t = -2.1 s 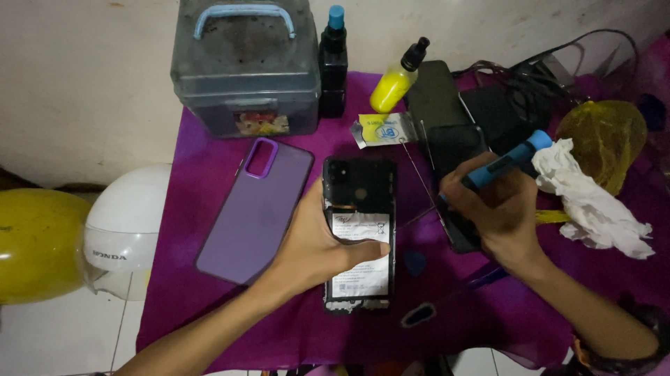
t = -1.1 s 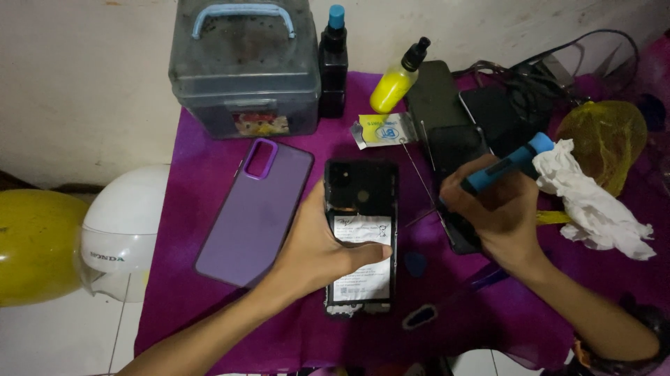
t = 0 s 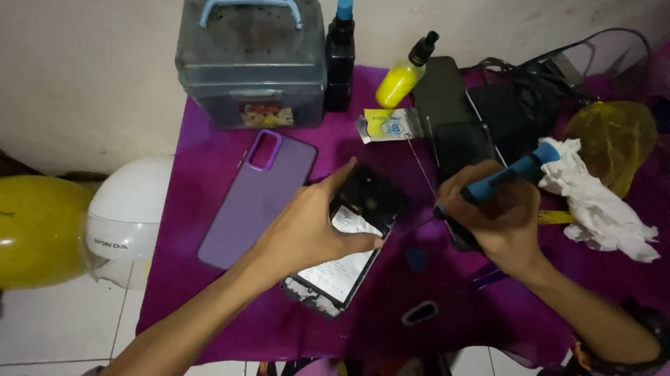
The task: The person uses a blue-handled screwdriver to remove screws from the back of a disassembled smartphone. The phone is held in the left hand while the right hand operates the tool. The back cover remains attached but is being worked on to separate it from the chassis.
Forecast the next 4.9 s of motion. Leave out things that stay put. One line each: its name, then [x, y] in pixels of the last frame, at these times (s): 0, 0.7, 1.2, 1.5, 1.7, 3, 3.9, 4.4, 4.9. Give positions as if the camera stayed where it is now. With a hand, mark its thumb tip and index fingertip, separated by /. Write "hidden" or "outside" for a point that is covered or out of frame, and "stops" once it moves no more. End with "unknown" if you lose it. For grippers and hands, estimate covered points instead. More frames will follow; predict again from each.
black smartphone with exposed battery: [344, 239] [365, 250] [369, 249] [369, 249] [369, 249] [369, 249] [369, 249] [364, 249] [358, 231]
blue-handled screwdriver: [487, 186] [486, 192] [498, 193] [496, 193] [512, 201] [522, 224] [531, 223] [493, 228] [525, 225]
left hand: [376, 240]/[355, 161] [388, 238]/[381, 197] [398, 246]/[408, 236] [400, 243]/[407, 239] [397, 239]/[403, 236] [398, 247]/[402, 240] [387, 231]/[383, 228] [369, 265]/[348, 217] [369, 236]/[344, 207]
right hand: [443, 194]/[439, 200] [440, 207]/[451, 203] [459, 200]/[469, 198] [455, 203]/[466, 196] [468, 214]/[477, 201] [461, 236]/[478, 222] [475, 230]/[483, 218] [443, 248]/[452, 240] [469, 229]/[479, 224]

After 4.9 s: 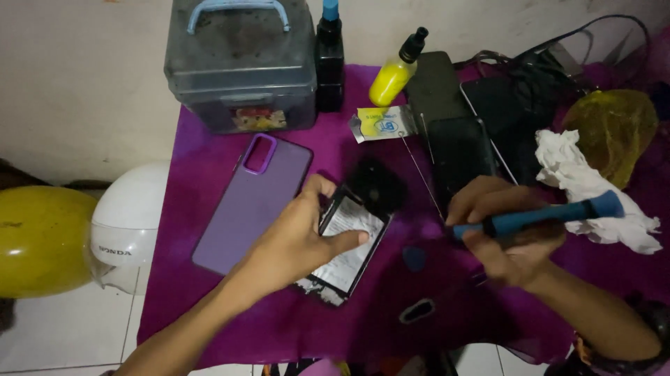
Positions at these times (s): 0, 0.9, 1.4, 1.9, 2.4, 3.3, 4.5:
blue-handled screwdriver: [518, 221] [483, 245] [481, 246] [478, 246] [476, 245] [474, 249] [467, 246]
left hand: [364, 236]/[339, 208] [373, 232]/[338, 179] stops
right hand: [462, 227]/[473, 221] [431, 241]/[445, 233] [427, 242]/[445, 234] [425, 241]/[443, 235] [425, 245]/[441, 235] [422, 246]/[441, 238] [413, 247]/[429, 235]

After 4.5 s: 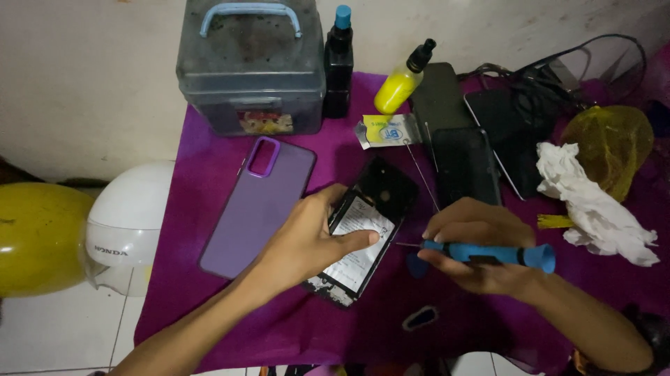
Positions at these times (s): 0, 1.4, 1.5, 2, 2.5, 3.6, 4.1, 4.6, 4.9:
blue-handled screwdriver: [473, 254] [455, 229] [444, 225] [442, 221] [447, 223] [449, 237] [458, 240] [457, 240] [448, 234]
left hand: [380, 239]/[345, 187] [364, 234]/[346, 198] [364, 235]/[345, 196] [376, 238]/[339, 184] stops
right hand: [419, 253]/[435, 242] [426, 246]/[419, 207] [420, 256]/[406, 223] [415, 262]/[410, 238] [429, 261]/[430, 182] [436, 255]/[429, 225] [463, 256]/[447, 229] [455, 255]/[445, 239] [438, 246]/[422, 231]

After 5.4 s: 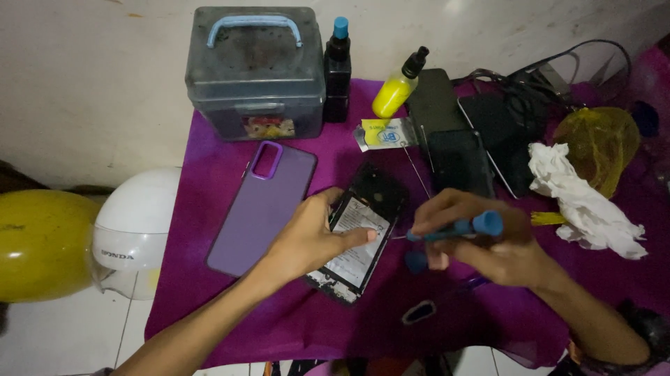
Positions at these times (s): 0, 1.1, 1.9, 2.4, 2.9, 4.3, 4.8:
blue-handled screwdriver: [445, 231] [448, 228] [450, 225] [461, 237] [445, 232] [451, 220] [447, 229]
left hand: [366, 230]/[342, 195] [369, 234]/[342, 195] [376, 239]/[341, 187] [376, 238]/[344, 190] [377, 237]/[342, 187] [377, 237]/[345, 188] [371, 237]/[348, 200]
right hand: [434, 240]/[418, 225] [437, 242]/[425, 217] [445, 250]/[442, 222] [457, 255]/[453, 250] [425, 243]/[427, 225] [438, 239]/[441, 222] [413, 238]/[425, 225]

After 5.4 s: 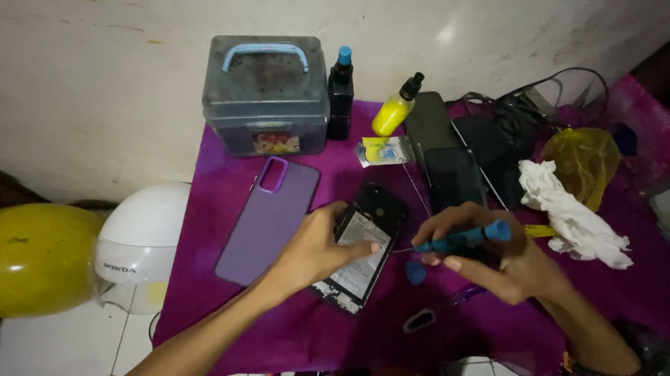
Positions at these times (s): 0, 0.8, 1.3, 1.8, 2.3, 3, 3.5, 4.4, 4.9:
blue-handled screwdriver: [450, 242] [444, 243] [444, 236] [441, 227] [465, 214] [452, 229] [451, 232] [447, 235] [447, 227]
right hand: [442, 261]/[431, 241] [428, 256]/[415, 236] [414, 257]/[416, 232] [410, 253]/[418, 235] [439, 234]/[451, 214] [428, 242]/[432, 222] [428, 247]/[437, 223] [423, 249]/[429, 227] [417, 254]/[427, 211]

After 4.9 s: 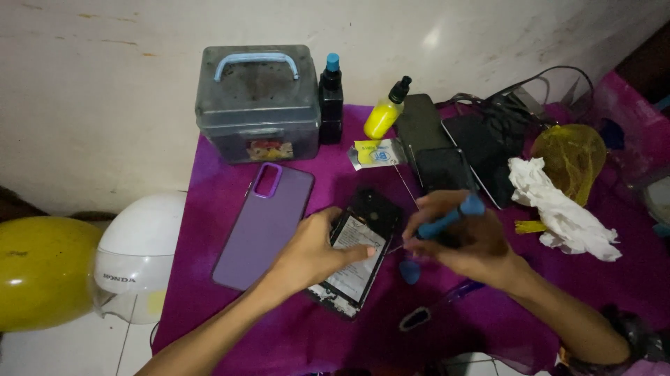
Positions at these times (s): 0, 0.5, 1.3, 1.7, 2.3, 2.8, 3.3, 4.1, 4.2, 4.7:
black smartphone with exposed battery: [354, 252] [353, 251] [353, 251] [355, 249] [353, 256] [358, 260] [358, 265] [369, 265] stops
blue-handled screwdriver: [438, 225] [430, 235] [427, 227] [442, 212] [520, 169] [482, 188] [472, 192] stops
left hand: [371, 250]/[339, 213] [373, 250]/[338, 211] [373, 247]/[343, 226] [373, 248]/[352, 231] [375, 253]/[342, 222] [359, 225]/[345, 199] [356, 227]/[347, 244] [393, 255]/[404, 243] [395, 260]/[401, 247] [395, 256]/[400, 240]
right hand: [410, 252]/[418, 210] [418, 249]/[406, 245] [413, 251]/[405, 228] [423, 230]/[427, 213] [489, 171]/[505, 169] [453, 195]/[470, 190] [448, 200]/[462, 192] [465, 198]/[467, 184] [496, 175]/[468, 185] [471, 193]/[470, 185]

